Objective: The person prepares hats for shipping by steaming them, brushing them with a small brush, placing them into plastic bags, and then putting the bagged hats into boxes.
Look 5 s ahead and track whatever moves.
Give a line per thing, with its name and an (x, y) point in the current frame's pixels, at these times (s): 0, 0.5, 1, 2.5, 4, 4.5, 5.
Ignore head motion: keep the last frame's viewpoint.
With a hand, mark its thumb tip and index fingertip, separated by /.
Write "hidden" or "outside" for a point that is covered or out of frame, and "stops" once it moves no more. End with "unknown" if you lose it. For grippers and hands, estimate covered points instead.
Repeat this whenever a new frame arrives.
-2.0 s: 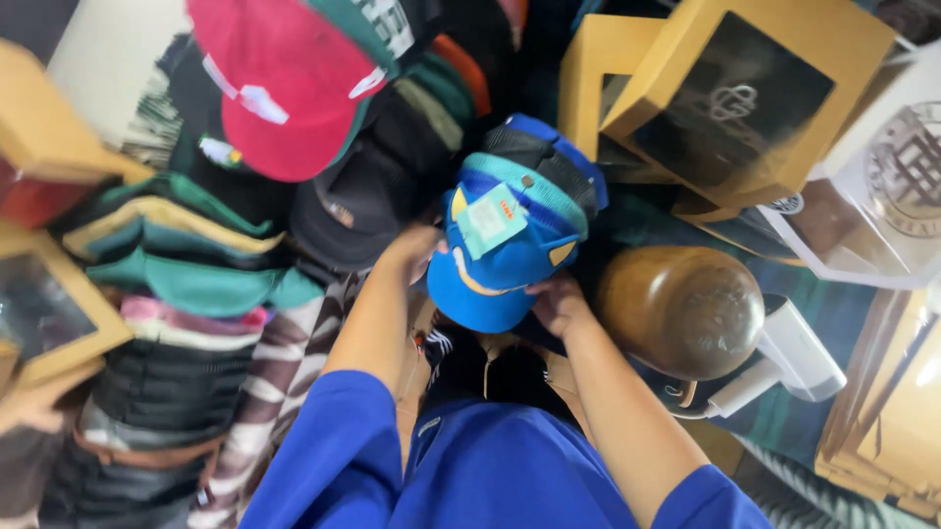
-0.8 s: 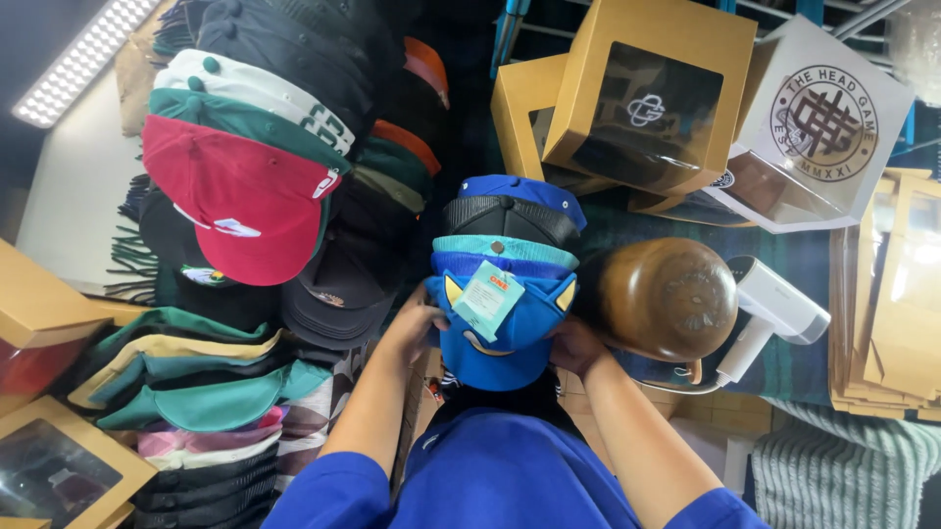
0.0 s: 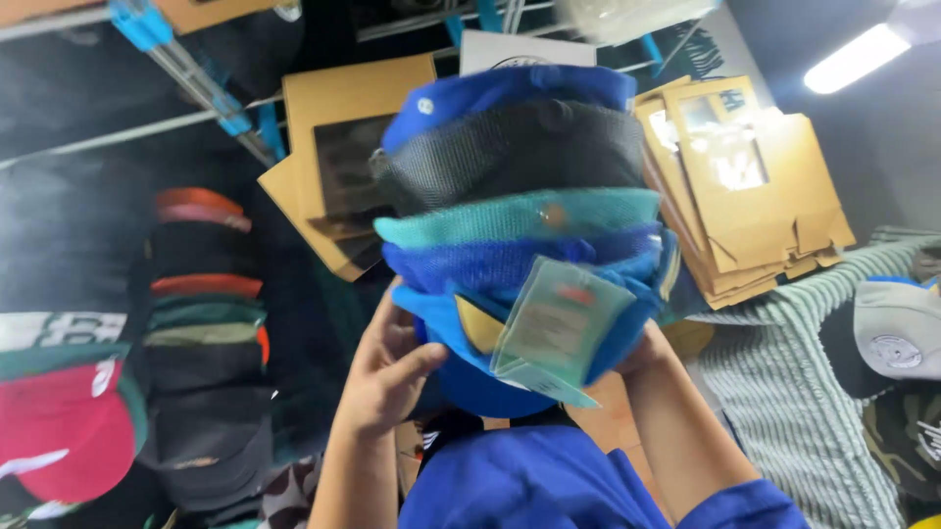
stack of caps with tagged blue Sonic cap: (522, 242) (689, 183) (613, 145) (620, 165) stops
gray cap with black brim: (894, 338) (894, 338) (894, 338) (894, 338) (543, 337) (492, 315) (496, 331)
left hand: (446, 351)/(414, 263) (677, 225)/(638, 184) (590, 179)/(565, 177) (864, 363)/(862, 343) (474, 302)/(472, 266) (443, 259)/(452, 250) (484, 256)/(484, 256)
right hand: (582, 320)/(572, 280) (715, 229)/(699, 192) (641, 173)/(643, 144) (870, 422)/(875, 415) (593, 345)/(591, 328) (558, 339)/(567, 325) (541, 369)/(543, 370)

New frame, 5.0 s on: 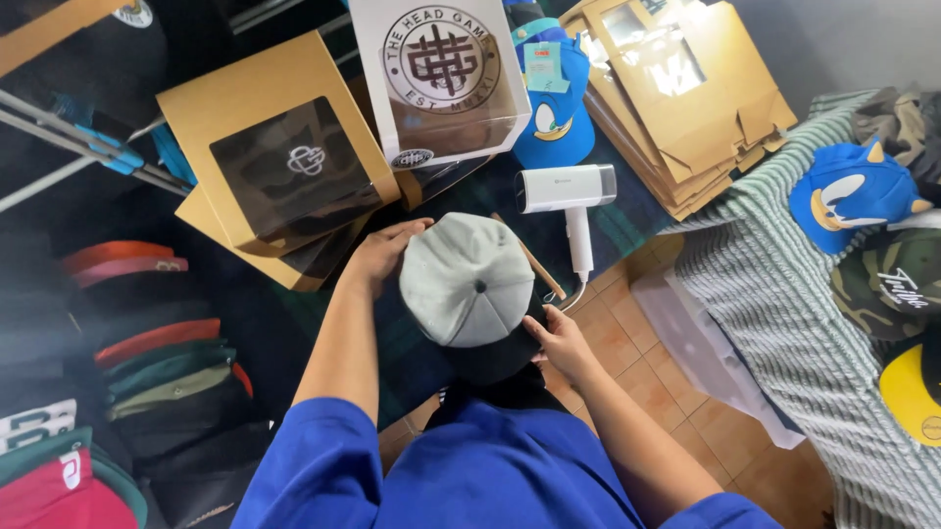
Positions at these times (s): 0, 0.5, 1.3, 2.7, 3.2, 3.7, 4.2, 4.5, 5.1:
small wooden brush: (532, 260) (532, 260) (502, 202) (415, 279) (405, 271) (394, 262) (555, 289) (499, 212) (537, 267)
left hand: (435, 221)/(436, 221) (427, 225)/(427, 223) (507, 328)/(398, 317) (492, 337)/(412, 320) (485, 337)/(445, 341) (483, 343)/(450, 351) (493, 338)/(462, 342) (491, 340)/(455, 339) (471, 349)/(454, 341)
right hand: (523, 318)/(525, 317) (524, 331)/(532, 330) (527, 231)/(508, 192) (445, 280)/(443, 274) (385, 309)/(391, 293) (403, 251)/(390, 245) (576, 306)/(564, 292) (521, 232)/(510, 210) (546, 294)/(549, 263)

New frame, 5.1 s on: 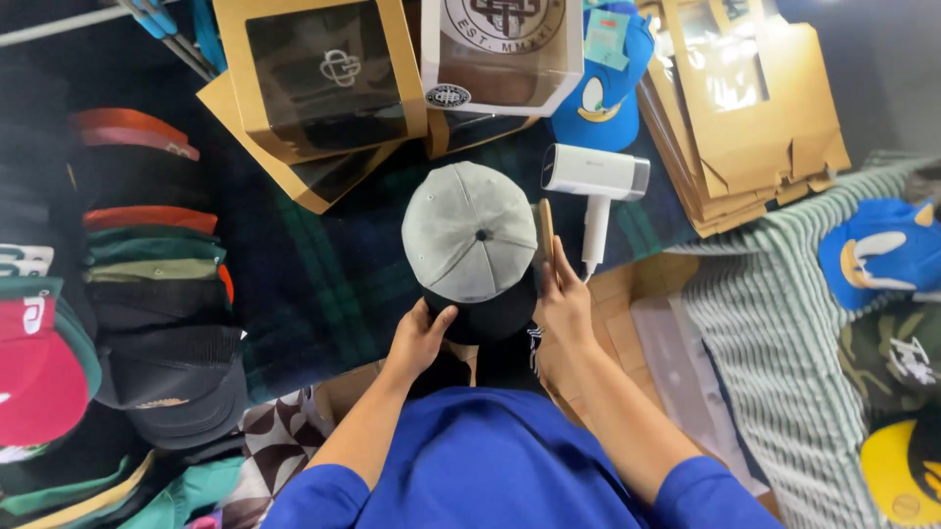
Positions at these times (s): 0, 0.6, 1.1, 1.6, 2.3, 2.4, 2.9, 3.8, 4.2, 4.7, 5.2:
gray cap with black brim: (472, 247) (471, 242) (470, 241) (464, 239) (461, 245) (475, 229) (473, 245) (465, 245) (493, 236) stops
small wooden brush: (545, 238) (423, 301) (542, 235) (424, 295) (411, 210) (388, 251) (541, 199) (546, 232) stops
white handheld steamer: (597, 181) (597, 181) (597, 181) (597, 181) (597, 181) (597, 181) (597, 181) (593, 176) (595, 177) (592, 196) (570, 128)
left hand: (459, 304)/(443, 295) (393, 293)/(450, 308) (447, 315)/(445, 313) (454, 322)/(454, 317) (452, 320)/(454, 307) (450, 316)/(452, 312) (455, 324)/(455, 308) (473, 312)/(443, 291) (440, 222)/(426, 194) (451, 214)/(447, 187) (450, 211)/(447, 185)
right hand: (548, 267)/(559, 237) (451, 326)/(439, 322) (535, 259)/(554, 238) (456, 318)/(438, 313) (454, 254)/(437, 250) (414, 264)/(417, 267) (553, 219)/(548, 204) (583, 199)/(581, 208) (590, 209)/(594, 204) (589, 244)/(592, 240) (590, 189)/(599, 173)

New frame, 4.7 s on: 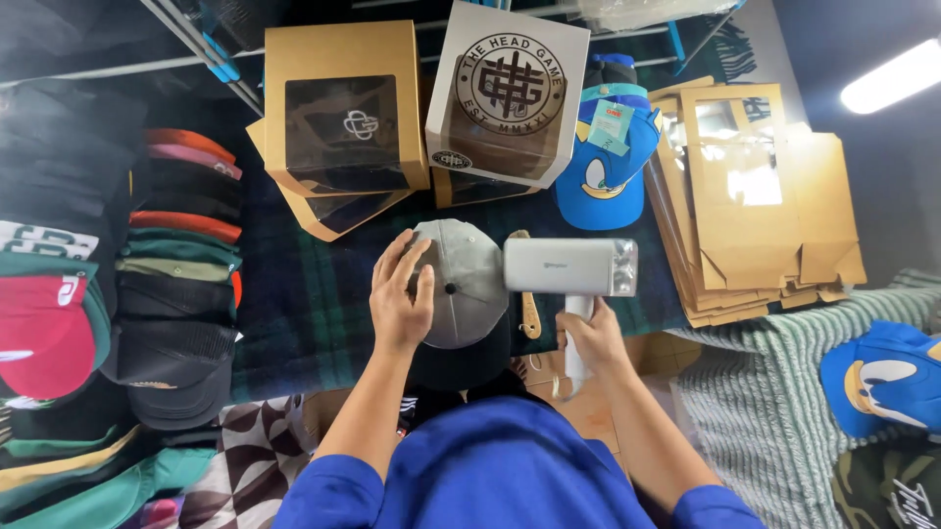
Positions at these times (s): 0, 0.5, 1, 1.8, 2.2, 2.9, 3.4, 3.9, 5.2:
white handheld steamer: (572, 272) (552, 209) (469, 192) (571, 249) (492, 219) (317, 245) (307, 292) (340, 217) (544, 379)
left hand: (427, 268)/(427, 244) (425, 266)/(427, 242) (423, 268)/(421, 246) (422, 276)/(414, 246) (457, 308)/(382, 264) (452, 338)/(394, 309) (440, 360)/(436, 352) (436, 361)/(432, 363) (422, 350)/(414, 354)
right hand: (557, 318)/(562, 315) (559, 268)/(573, 255) (501, 236)/(501, 191) (574, 298)/(579, 287) (508, 268)/(535, 258) (359, 260)/(373, 252) (342, 294)/(348, 283) (375, 238)/(382, 212) (517, 422)/(518, 421)

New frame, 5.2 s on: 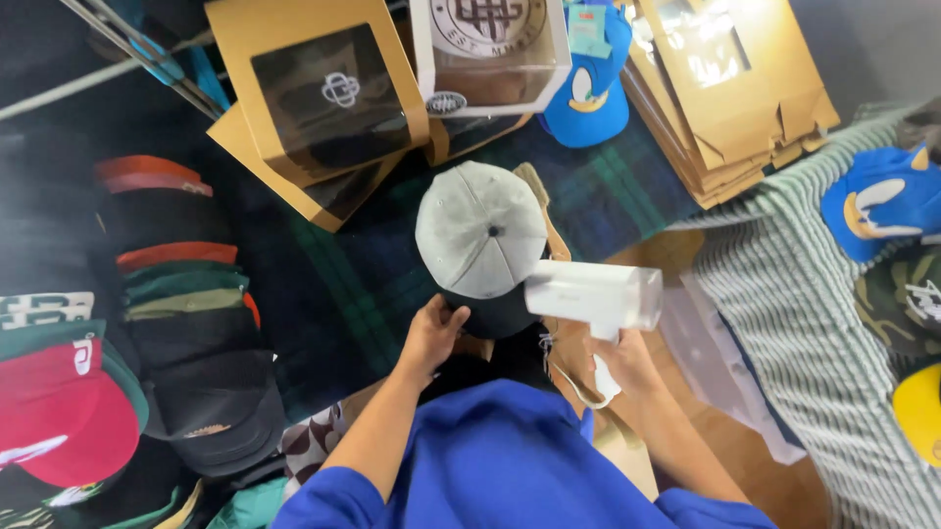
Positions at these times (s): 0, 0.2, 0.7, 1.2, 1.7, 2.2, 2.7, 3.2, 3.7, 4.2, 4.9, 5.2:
small wooden brush: (541, 210) (541, 210) (541, 210) (541, 210) (541, 210) (541, 210) (541, 210) (541, 210) (548, 173) (562, 190) (572, 291) (550, 228)
white handheld steamer: (594, 298) (537, 349) (500, 345) (574, 293) (493, 364) (574, 323) (605, 225) (608, 165) stops
left hand: (465, 311)/(457, 319) (466, 314)/(464, 317) (461, 329)/(468, 317) (458, 320)/(453, 322) (434, 298)/(446, 314) (459, 314)/(456, 317) (463, 306)/(458, 311) (467, 307)/(458, 318) (517, 284)/(457, 295) (500, 288)/(447, 286) (468, 301)/(467, 286) (465, 302)/(465, 291)
right hand: (581, 346)/(582, 344) (565, 358)/(555, 362) (522, 367)/(525, 343) (551, 336)/(553, 311) (516, 374)/(515, 360) (567, 344)/(578, 336) (608, 266)/(610, 260) (607, 203)/(636, 224) (547, 221)/(545, 210) (566, 237)/(549, 240) (592, 326)/(593, 347) (563, 265)/(557, 289)

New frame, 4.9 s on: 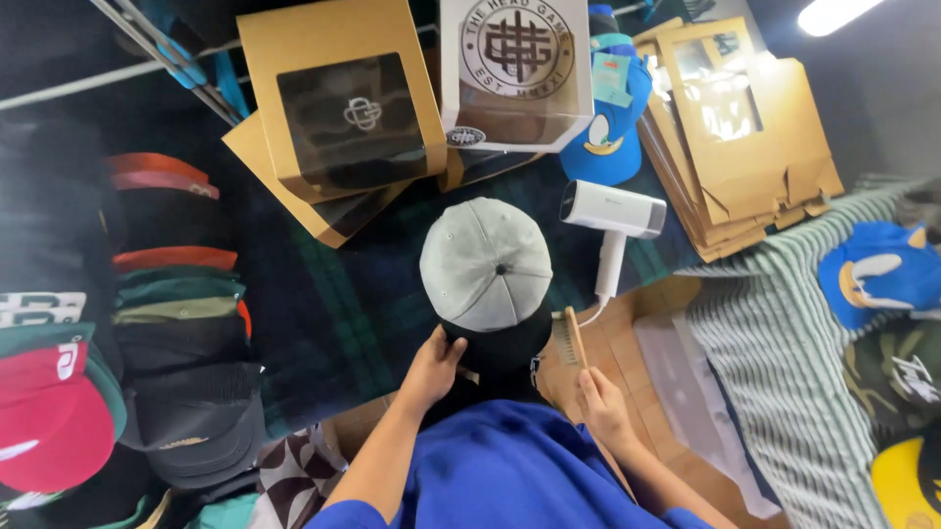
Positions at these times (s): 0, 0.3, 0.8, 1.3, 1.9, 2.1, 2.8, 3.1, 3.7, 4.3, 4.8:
small wooden brush: (570, 344) (558, 277) (477, 353) (588, 322) (493, 186) (466, 195) (399, 260) (494, 187) (455, 300) (492, 246) (541, 368)
left hand: (464, 338)/(464, 321) (461, 338)/(462, 324) (402, 322)/(456, 322) (447, 327)/(453, 339) (487, 334)/(484, 326) (487, 334)/(482, 327) (490, 335)/(487, 336) (473, 355)/(474, 361) (465, 338)/(467, 334) (465, 340)/(469, 329) (458, 337)/(463, 340)
right hand: (584, 372)/(582, 393) (561, 308)/(553, 331) (496, 377)/(527, 385) (605, 350)/(598, 352) (538, 185)/(519, 175) (502, 183)/(482, 180) (422, 253)/(424, 242) (524, 208)/(517, 199) (503, 314)/(488, 303) (532, 283)/(520, 272) (555, 406)/(563, 376)

